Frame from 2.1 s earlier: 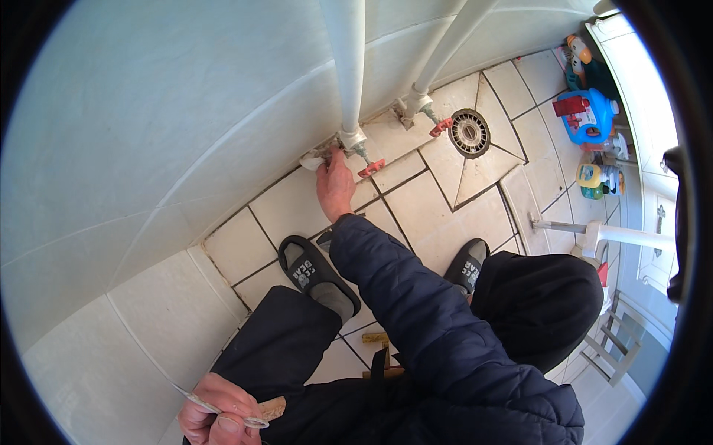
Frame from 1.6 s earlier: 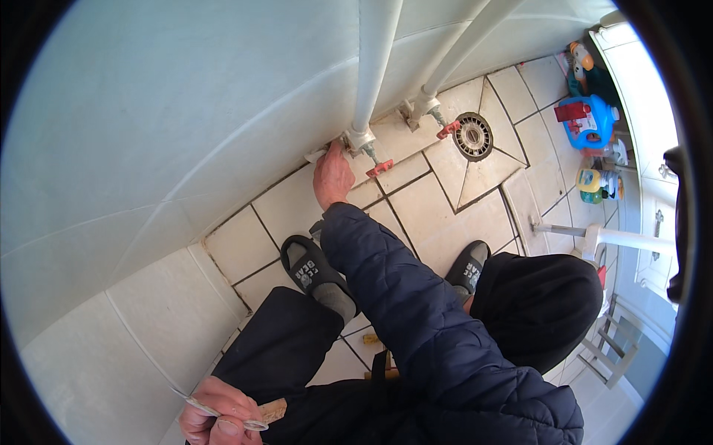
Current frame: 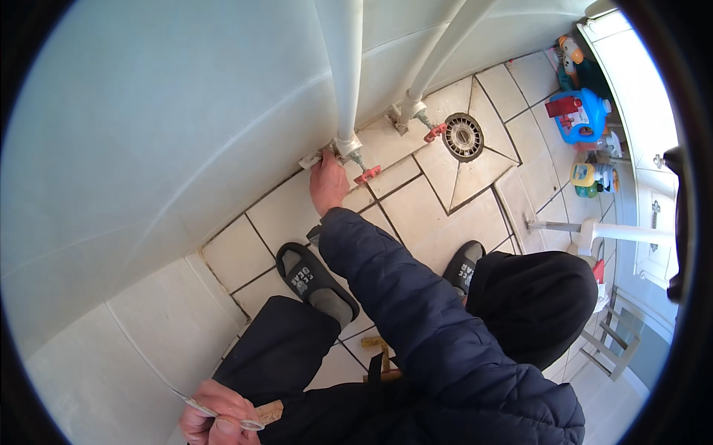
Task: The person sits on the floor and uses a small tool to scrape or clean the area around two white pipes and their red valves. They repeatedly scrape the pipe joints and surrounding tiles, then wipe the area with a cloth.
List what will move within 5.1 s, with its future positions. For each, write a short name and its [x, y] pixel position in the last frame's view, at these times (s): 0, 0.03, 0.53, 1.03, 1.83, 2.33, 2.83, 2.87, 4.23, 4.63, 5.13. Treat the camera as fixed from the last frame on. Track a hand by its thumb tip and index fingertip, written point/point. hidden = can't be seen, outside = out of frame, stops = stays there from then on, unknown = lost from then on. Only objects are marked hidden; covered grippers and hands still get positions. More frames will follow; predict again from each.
dirty white cloth: [312, 160] [311, 160] [314, 183] [310, 169] [349, 144] [374, 129] [366, 128] [367, 127] [354, 136] [359, 133] [343, 142]
small metal scissors: [216, 414] [216, 415] [220, 418] [224, 421] [240, 423] [246, 405] [250, 388] [251, 387] [259, 364] stops
flat wooden piece: [269, 413] [268, 413] [271, 414] [279, 416] [300, 419] [312, 407] [317, 391] [318, 389] [322, 373] [318, 371] [323, 375]
left hand: [230, 409]/[243, 415] [229, 409]/[242, 416] [234, 416]/[246, 417] [240, 420]/[250, 421] [257, 419]/[270, 422] [261, 402]/[270, 402] [268, 381]/[282, 385] [269, 379]/[282, 384] [275, 357]/[285, 366] stops
right hand: [316, 167]/[320, 160] [316, 166]/[320, 159] [325, 182]/[326, 172] [327, 175]/[325, 170] [368, 169]/[369, 167] [377, 144]/[379, 139] [373, 141]/[373, 136] [367, 143]/[368, 139] [359, 145]/[359, 137] [363, 142]/[361, 134] [355, 148]/[351, 142]

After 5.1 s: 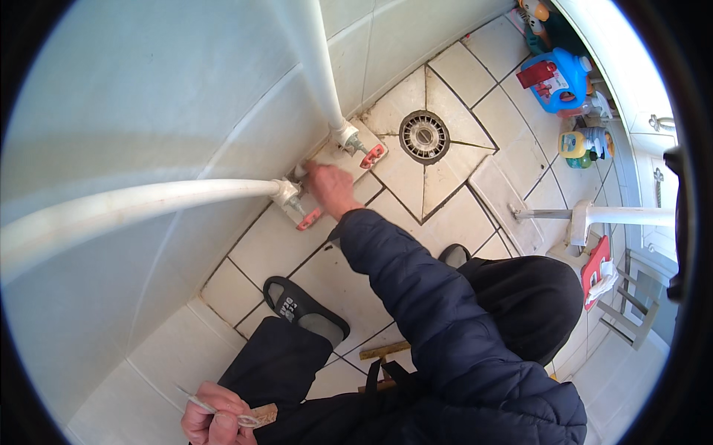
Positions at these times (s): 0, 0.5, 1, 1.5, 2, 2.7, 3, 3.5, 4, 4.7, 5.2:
dirty white cloth: [301, 171] [315, 167] [321, 150] [333, 150] [338, 152] [324, 158] [329, 153] [339, 160] [339, 151] [330, 166] [300, 171]
small metal scissors: [216, 411] [216, 411] [217, 409] [217, 411] [214, 414] [220, 417] [218, 413] [215, 417] [218, 416] [226, 423] [220, 413]
flat wooden piece: [264, 415] [264, 415] [264, 414] [264, 415] [259, 418] [264, 422] [261, 418] [260, 420] [264, 421] [276, 426] [268, 419]
left hand: [228, 405]/[235, 410] [230, 405]/[236, 410] [227, 405]/[236, 408] [226, 409]/[235, 409] [226, 412]/[233, 414] [232, 416]/[239, 417] [230, 413]/[235, 413] [225, 415]/[233, 415] [228, 414]/[237, 415] [239, 419]/[246, 422] [230, 410]/[239, 412]
right hand: [314, 175]/[309, 169] [323, 170]/[323, 167] [325, 158]/[326, 152] [329, 164]/[329, 149] [337, 173]/[337, 148] [331, 174]/[332, 157] [335, 171]/[335, 149] [342, 175]/[346, 171] [340, 165]/[340, 161] [337, 176]/[339, 170] [311, 180]/[308, 174]

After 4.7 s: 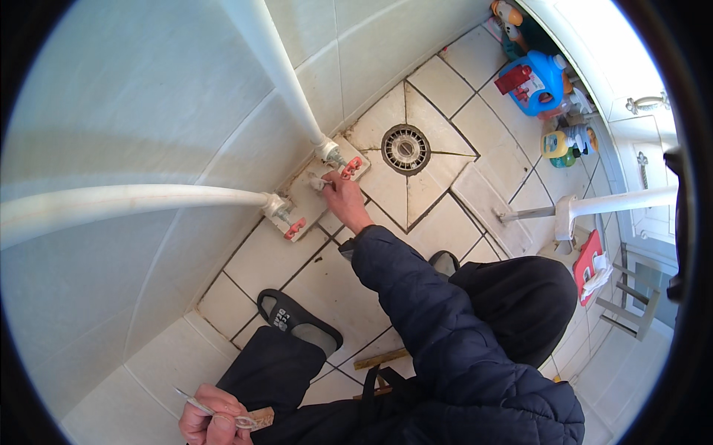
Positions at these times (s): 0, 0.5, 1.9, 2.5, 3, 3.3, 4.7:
dirty white cloth: [317, 181] [289, 187] [320, 176] [316, 162] [315, 162] [315, 159] [292, 189]
small metal scissors: [213, 413] [209, 404] [207, 403] [210, 404] [207, 404] [209, 400] [209, 394]
flat wooden piece: [261, 417] [254, 412] [252, 411] [254, 411] [251, 411] [251, 408] [255, 404]
left hand: [226, 409]/[232, 412] [218, 402]/[226, 404] [217, 403]/[226, 402] [219, 401]/[227, 403] [217, 403]/[226, 403] [220, 401]/[227, 399] [219, 393]/[229, 395]
right hand: [324, 191]/[326, 185] [300, 196]/[297, 190] [330, 200]/[332, 177] [314, 187]/[312, 167] [317, 193]/[315, 170] [316, 193]/[313, 167] [305, 203]/[300, 198]

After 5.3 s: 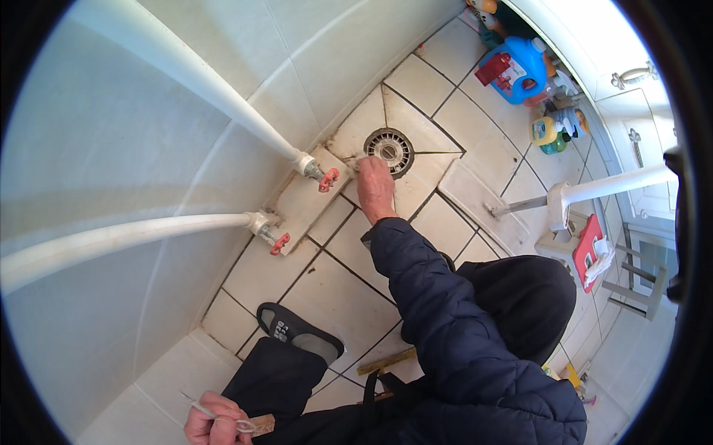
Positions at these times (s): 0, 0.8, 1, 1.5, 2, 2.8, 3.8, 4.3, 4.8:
dirty white cloth: [355, 164] [308, 223] [297, 231] [292, 249] [289, 265] [331, 216] [362, 232] [332, 282] [299, 259]
small metal scissors: [216, 416] [212, 427] [212, 431] [205, 432] [203, 431] [213, 433] outside [225, 426] [233, 403]
flat wooden piece: [263, 424] [253, 431] [253, 434] [243, 431] [243, 431] [255, 437] outside [286, 442] [279, 408]
left hand: [226, 413]/[233, 416] [223, 425]/[229, 426] [222, 429]/[229, 428] [216, 431]/[220, 427] [216, 429]/[219, 429] [221, 429]/[228, 433] outside [234, 425]/[243, 426] [239, 401]/[249, 404]
right hand: [358, 175]/[356, 170] [316, 231]/[314, 229] [302, 237]/[300, 233] [281, 244]/[277, 238] [291, 282]/[289, 278] [336, 224]/[335, 222] [366, 236]/[371, 228] [336, 291]/[335, 288] [300, 271]/[298, 267]

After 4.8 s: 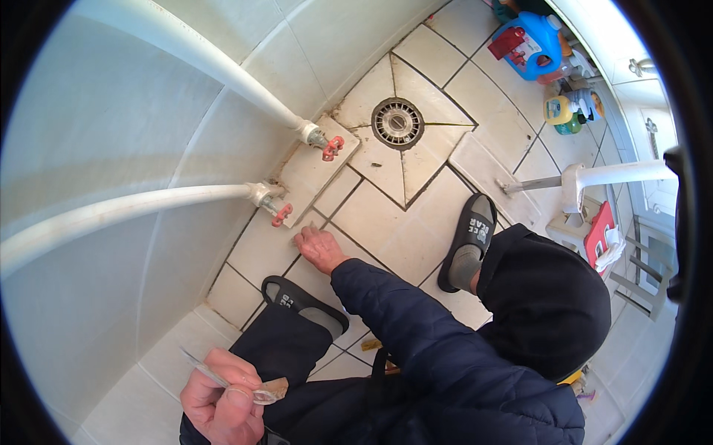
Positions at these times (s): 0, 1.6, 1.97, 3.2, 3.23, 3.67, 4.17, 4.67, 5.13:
dirty white cloth: [304, 231] [326, 124] [318, 125] [333, 118] [333, 118] [333, 118] [333, 118] [333, 118] [325, 119]
small metal scissors: [226, 384] [218, 344] [216, 332] [241, 330] [239, 330] [213, 320] [384, 95] [342, 122] [330, 125]
flat wooden piece: [273, 390] [255, 371] [253, 360] [269, 364] [269, 364] [269, 357] [271, 358] [269, 353] [265, 346]
left hand: [231, 382]/[243, 386] [221, 338]/[224, 348] [225, 329]/[222, 345] [245, 326]/[244, 326] [243, 325]/[241, 324] [195, 318]/[207, 317] [218, 318]/[221, 312] [229, 321]/[228, 304] [224, 315]/[226, 299]
right hand: [305, 243]/[303, 240] [344, 141]/[344, 134] [328, 129]/[329, 123] [357, 126]/[360, 126] [355, 132]/[359, 134] [242, 335]/[213, 305] [393, 107]/[383, 110] [351, 125]/[348, 121] [334, 129]/[336, 123]

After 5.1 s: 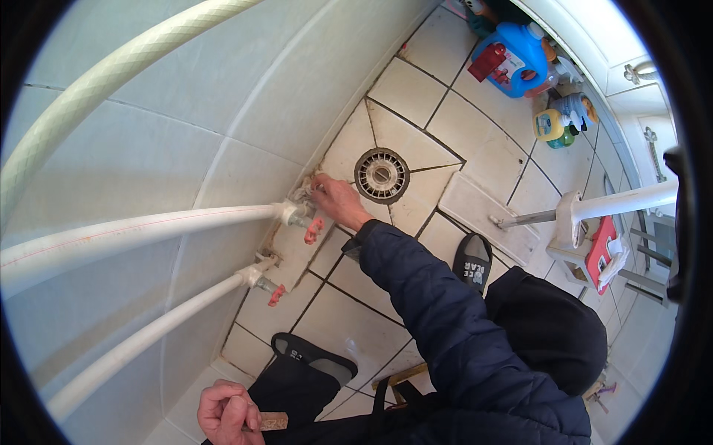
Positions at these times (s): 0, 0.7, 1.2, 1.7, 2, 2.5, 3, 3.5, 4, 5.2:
dirty white cloth: [305, 189] [308, 190] [316, 184] [310, 187] [317, 174] [330, 166] [331, 169] [332, 169] [320, 174] [304, 191]
small metal scissors: [314, 185] [321, 189] [335, 177] [325, 187] [327, 180] [329, 180] [343, 173] [353, 167] [329, 185] [317, 196]
right hand: [318, 190]/[320, 181] [322, 190]/[322, 187] [333, 182]/[331, 179] [328, 190]/[329, 186] [331, 182]/[333, 178] [336, 184]/[335, 182] [350, 174]/[348, 172] [354, 169]/[354, 164] [335, 184]/[331, 184] [321, 201]/[321, 195]

